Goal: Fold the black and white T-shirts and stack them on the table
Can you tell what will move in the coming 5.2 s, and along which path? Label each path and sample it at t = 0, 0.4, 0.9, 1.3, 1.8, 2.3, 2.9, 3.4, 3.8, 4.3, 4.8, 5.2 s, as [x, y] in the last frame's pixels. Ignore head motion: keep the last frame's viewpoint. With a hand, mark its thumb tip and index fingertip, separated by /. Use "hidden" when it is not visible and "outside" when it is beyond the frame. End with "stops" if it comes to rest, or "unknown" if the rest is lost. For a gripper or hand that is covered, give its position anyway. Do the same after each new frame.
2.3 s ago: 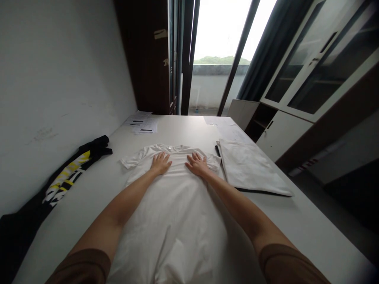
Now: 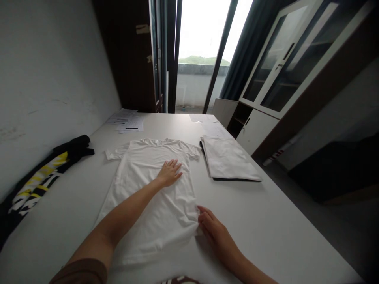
white T-shirt: [155, 193] [155, 194] [155, 196] [154, 196] [155, 198] [154, 190] [157, 194] [156, 193] [157, 185] [158, 183] [154, 185] [157, 186]
left hand: [182, 173]/[181, 164] [181, 173]/[181, 165] [180, 173]/[182, 165] [180, 173]/[181, 165] [180, 174]/[182, 171] [183, 199]/[187, 186] [140, 158]/[137, 153] [145, 153]/[143, 147] [151, 147]/[148, 142] [147, 144]/[144, 140] [126, 147]/[124, 145] [133, 176]/[135, 167]
right hand: [201, 222]/[199, 226] [201, 211]/[200, 216] [199, 212]/[196, 208] [193, 235]/[188, 240] [201, 237]/[197, 240] [182, 157]/[182, 155] [182, 158]/[184, 151] [180, 151]/[181, 145] [169, 147]/[169, 142] [176, 145]/[176, 141] [187, 147]/[188, 143] [183, 159]/[181, 152]

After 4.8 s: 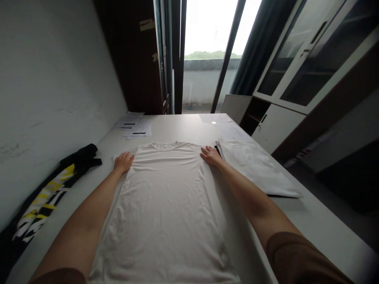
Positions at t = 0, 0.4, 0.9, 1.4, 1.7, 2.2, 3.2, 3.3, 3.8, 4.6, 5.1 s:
white T-shirt: [166, 199] [169, 203] [168, 209] [165, 213] [165, 211] [161, 208] [164, 210] [164, 211] [164, 210] [168, 206] [167, 198]
left hand: [133, 156]/[131, 153] [142, 192]/[144, 180] [134, 258]/[147, 237] [177, 279]/[192, 261] outside/[227, 278] outside outside outside outside [146, 163]/[146, 157] [157, 155]/[157, 150]
right hand: [201, 154]/[202, 148] [197, 169]/[195, 160] [197, 178]/[195, 168] [189, 229]/[183, 209] [204, 172]/[203, 165] [205, 159]/[208, 154] [208, 155]/[210, 149] [210, 155]/[210, 148] [211, 158]/[207, 155] [191, 161]/[190, 154] [175, 156]/[174, 151]

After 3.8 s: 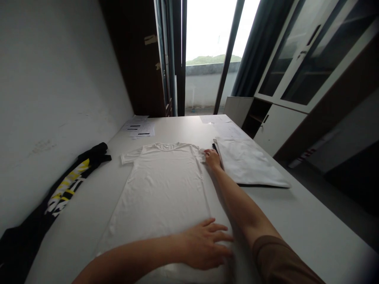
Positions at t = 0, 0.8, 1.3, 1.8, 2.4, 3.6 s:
white T-shirt: [165, 196] [169, 195] [168, 190] [167, 188] [162, 190] [165, 193]
left hand: [224, 264]/[231, 255] [150, 158]/[150, 153] [160, 152]/[160, 148] [161, 146]/[158, 141] [145, 148]/[143, 144] [178, 182]/[183, 173]
right hand: [208, 153]/[205, 151] [190, 156]/[189, 150] [176, 153]/[175, 148] [176, 149]/[178, 143] [176, 147]/[178, 142] [203, 150]/[207, 147]

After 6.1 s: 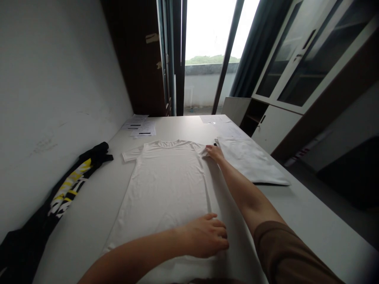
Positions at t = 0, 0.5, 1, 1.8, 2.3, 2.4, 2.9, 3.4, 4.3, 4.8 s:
white T-shirt: [167, 192] [167, 193] [161, 191] [154, 191] [156, 190] [154, 190] [155, 190] [160, 191] [163, 190] [164, 192]
left hand: [221, 250]/[223, 248] [219, 245]/[220, 244] [193, 240]/[194, 238] [177, 243]/[183, 242] [170, 245]/[181, 249] [171, 245]/[182, 250] [171, 248]/[184, 251] [180, 230]/[187, 224] [190, 243]/[196, 220] [189, 245]/[195, 219]
right hand: [207, 150]/[207, 147] [207, 149]/[205, 147] [175, 140]/[176, 133] [159, 145]/[157, 143] [154, 149]/[156, 141] [154, 148]/[157, 139] [151, 150]/[154, 142] [173, 149]/[175, 145] [174, 147]/[179, 143] [182, 147]/[183, 146]

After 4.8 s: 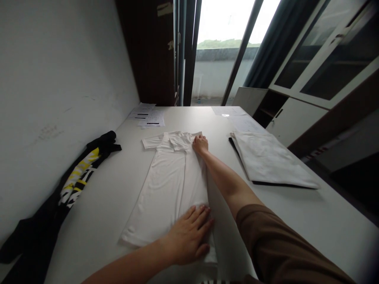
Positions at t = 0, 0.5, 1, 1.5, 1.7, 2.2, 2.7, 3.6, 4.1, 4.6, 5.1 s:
left hand: [210, 249]/[215, 220] [211, 248]/[212, 215] [210, 257]/[222, 234] [207, 243]/[210, 214] [210, 244]/[213, 215] [195, 218]/[196, 196] [187, 208]/[186, 189] [195, 233]/[201, 224] [224, 238]/[227, 212] [239, 239]/[241, 216] [168, 201]/[168, 185]
right hand: [195, 140]/[195, 139] [194, 140]/[199, 136] [187, 141]/[189, 137] [183, 144]/[184, 142] [182, 144]/[184, 139] [182, 143]/[185, 138] [182, 143]/[185, 138] [184, 141]/[185, 140] [189, 155]/[190, 148] [190, 153]/[191, 145] [192, 151]/[192, 144]

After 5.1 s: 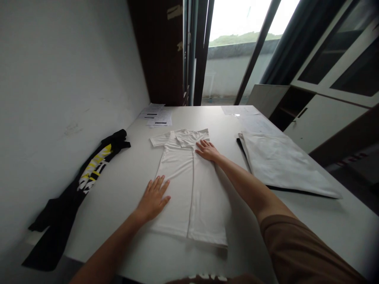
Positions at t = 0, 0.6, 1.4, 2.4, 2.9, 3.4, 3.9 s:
white T-shirt: [185, 181] [183, 182] [183, 182] [201, 181] stops
left hand: [169, 195]/[170, 181] [152, 190]/[149, 191] [156, 202]/[158, 192] [209, 229]/[219, 228] [211, 217]/[214, 214] [210, 215]/[214, 209] [209, 216]/[214, 209]
right hand: [196, 150]/[197, 143] [165, 153]/[163, 148] [155, 142]/[158, 134] unknown

